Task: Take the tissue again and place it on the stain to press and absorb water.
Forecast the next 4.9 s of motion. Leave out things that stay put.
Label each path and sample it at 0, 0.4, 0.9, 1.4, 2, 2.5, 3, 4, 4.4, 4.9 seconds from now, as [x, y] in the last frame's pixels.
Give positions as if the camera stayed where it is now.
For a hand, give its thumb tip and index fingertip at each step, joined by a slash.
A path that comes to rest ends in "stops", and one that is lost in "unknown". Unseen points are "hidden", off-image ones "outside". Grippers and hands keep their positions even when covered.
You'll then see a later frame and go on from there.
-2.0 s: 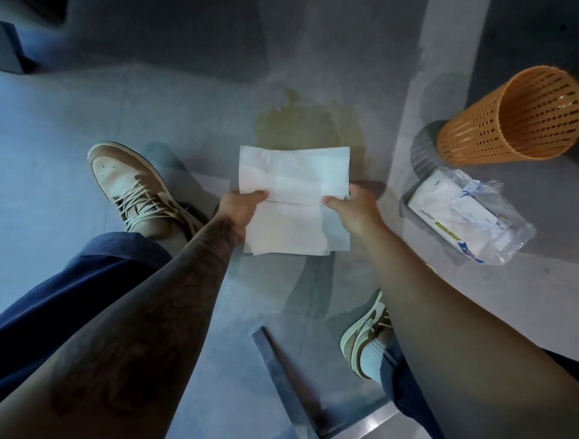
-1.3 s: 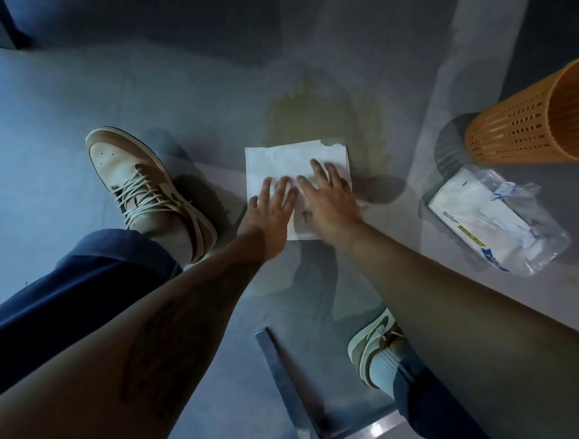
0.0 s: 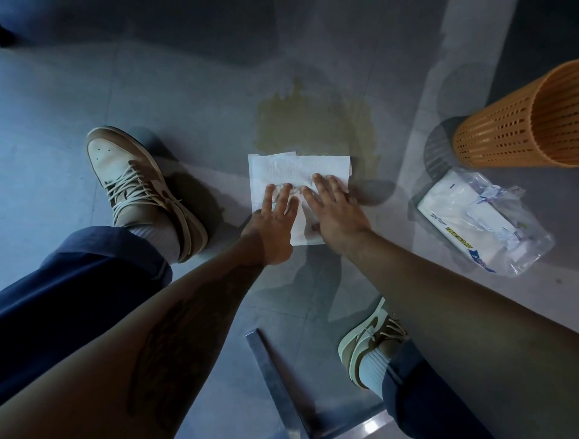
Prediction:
white paper tissue: [299, 192] [303, 191] [324, 192] [324, 190] [319, 190] [317, 191] [307, 218] [284, 186] [294, 193] [354, 177]
left hand: [287, 239]/[293, 195] [296, 239]/[299, 196] [301, 242]/[310, 217] [307, 258]/[319, 223] [297, 240]/[297, 218] [302, 225]/[304, 186] [286, 228]/[293, 219] [263, 215]/[263, 197] [307, 251]/[282, 218] [341, 222]/[339, 183]
right hand: [315, 217]/[306, 183] [323, 219]/[314, 183] [348, 209]/[341, 210] [354, 198]/[352, 199] [336, 206]/[345, 189] [334, 215]/[331, 195] [326, 231]/[319, 220] [298, 200]/[293, 183] [313, 206]/[302, 194] [383, 202]/[370, 181]

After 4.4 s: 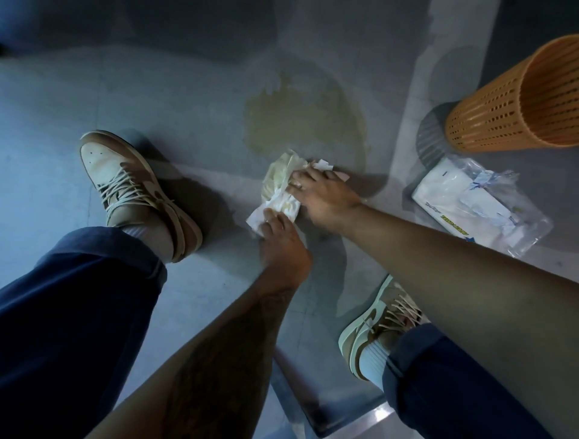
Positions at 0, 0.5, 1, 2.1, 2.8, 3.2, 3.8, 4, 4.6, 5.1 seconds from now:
white paper tissue: [285, 188] [341, 169] [328, 199] [315, 167] [334, 152] [344, 183] [375, 192] [382, 152] [354, 153] [336, 164]
left hand: [301, 246]/[276, 214] [334, 216]/[331, 176] [297, 227]/[314, 192] [308, 172]/[295, 178] [280, 214]/[279, 185] [266, 220]/[272, 190] [272, 223]/[272, 186] [272, 224]/[272, 188] [274, 225]/[272, 187] [269, 225]/[271, 187]
right hand: [304, 201]/[294, 189] [376, 193]/[362, 173] [346, 222]/[345, 211] [337, 170]/[341, 166] [334, 172]/[337, 160] [347, 205]/[343, 199] [376, 213]/[374, 207] [384, 166]/[380, 167] [350, 167]/[348, 171] [335, 178]/[336, 177]

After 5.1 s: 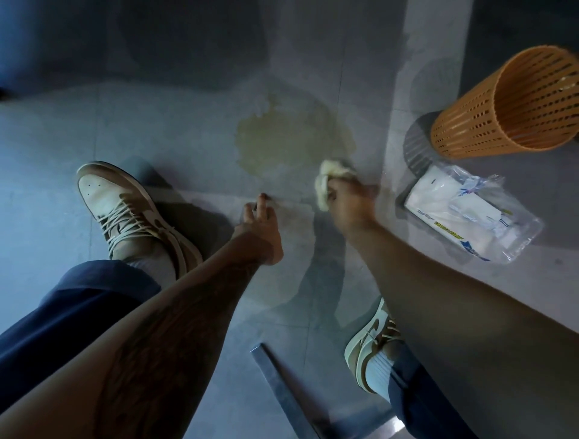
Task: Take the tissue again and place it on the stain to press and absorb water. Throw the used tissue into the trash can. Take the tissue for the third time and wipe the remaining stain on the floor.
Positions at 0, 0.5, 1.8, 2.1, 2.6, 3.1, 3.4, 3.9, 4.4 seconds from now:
white paper tissue: [329, 178] [368, 146] [498, 124] stops
white paper tissue: hidden hidden hidden hidden hidden [541, 179] outside [574, 211] [428, 218]
clear plastic tissue pack: [471, 214] [471, 214] [470, 213] [467, 214] [472, 213] [491, 216] [522, 216] [507, 238] [507, 238]
left hand: [267, 243]/[267, 205] [340, 179]/[343, 173] [439, 218]/[441, 186] [440, 220]/[439, 181] [438, 216]/[436, 180] [475, 235]/[448, 183] [518, 196]/[492, 132] [578, 161]/[576, 166] [419, 178]/[416, 172]
right hand: [328, 193]/[329, 191] [378, 170]/[372, 165] [453, 210]/[461, 186] [450, 210]/[459, 185] [462, 204]/[454, 195] [558, 189]/[567, 202] outside outside [465, 183]/[444, 175]

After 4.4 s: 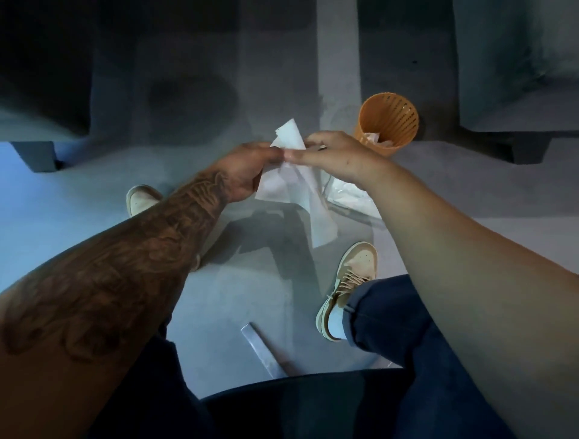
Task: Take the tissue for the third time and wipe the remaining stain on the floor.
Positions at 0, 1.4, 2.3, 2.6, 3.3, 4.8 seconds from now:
white paper tissue: [295, 177] [219, 120] [206, 166] [195, 167] [228, 177] [237, 166]
left hand: [288, 160]/[293, 160] [195, 138]/[208, 138] [180, 145]/[201, 151] [173, 118]/[202, 145] [203, 179]/[209, 181] [226, 187]/[229, 156]
right hand: [284, 151]/[294, 155] [218, 119]/[214, 119] [218, 147]/[194, 146] [216, 162]/[189, 163] [269, 167]/[262, 181] [246, 178]/[237, 155]

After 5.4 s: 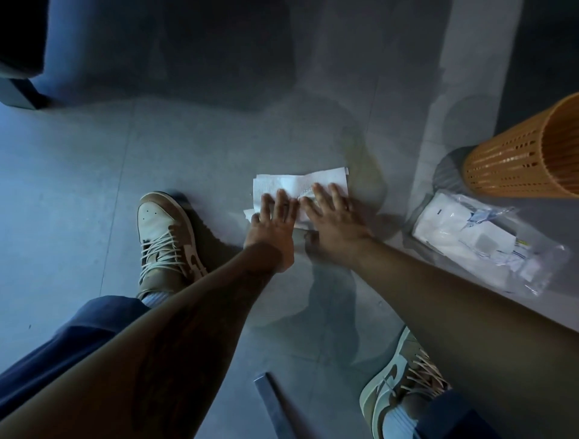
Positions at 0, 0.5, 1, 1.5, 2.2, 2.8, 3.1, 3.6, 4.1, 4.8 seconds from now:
white paper tissue: [298, 193] [302, 230] [258, 168] [260, 201] [341, 181] [346, 143] [349, 187] [328, 227] [329, 231] [316, 237]
left hand: [283, 239]/[293, 197] [291, 282]/[294, 243] [245, 205]/[237, 177] [266, 260]/[249, 221] [322, 225]/[318, 191] [324, 197]/[335, 156] [323, 229]/[333, 191] [328, 279]/[324, 244] [337, 280]/[336, 258] [282, 262]/[288, 243]
right hand: [307, 232]/[305, 195] [324, 245]/[311, 235] [264, 177]/[269, 164] [279, 207]/[263, 196] [365, 181]/[357, 174] [377, 168]/[372, 142] [377, 211]/[371, 192] [352, 250]/[349, 235] [330, 237]/[342, 229] [320, 244]/[323, 240]

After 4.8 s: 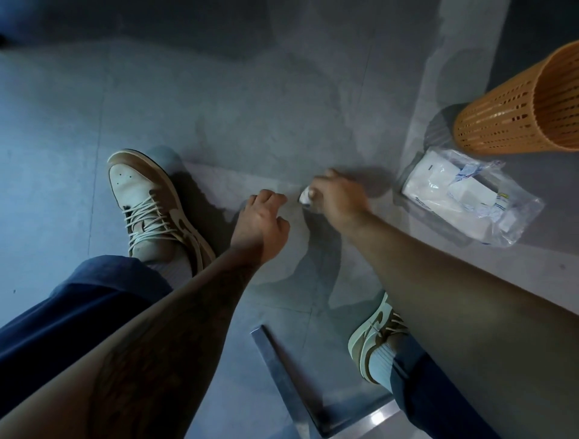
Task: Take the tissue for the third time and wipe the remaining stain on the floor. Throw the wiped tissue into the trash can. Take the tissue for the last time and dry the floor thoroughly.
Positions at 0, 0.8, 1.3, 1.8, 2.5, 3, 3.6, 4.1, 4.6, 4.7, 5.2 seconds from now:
white paper tissue: [308, 197] [359, 156] [565, 84] [535, 106] stops
white paper tissue: hidden hidden hidden hidden hidden hidden [512, 181] outside outside outside [339, 128]
clear plastic tissue pack: [470, 197] [470, 197] [470, 197] [470, 197] [470, 197] [470, 197] [491, 213] [553, 229] [558, 271] stops
left hand: [277, 220]/[282, 201] [338, 171]/[337, 158] [569, 97]/[563, 92] [462, 202]/[460, 174] [462, 201]/[466, 168] [461, 201]/[464, 168] [477, 211]/[474, 161] [531, 198]/[485, 137] outside/[474, 118] outside/[523, 134] unknown
right hand: [314, 202]/[316, 198] [376, 152]/[378, 152] outside [481, 188]/[467, 193] [460, 190]/[459, 177] [464, 191]/[458, 178] [531, 189]/[536, 192] outside outside unknown

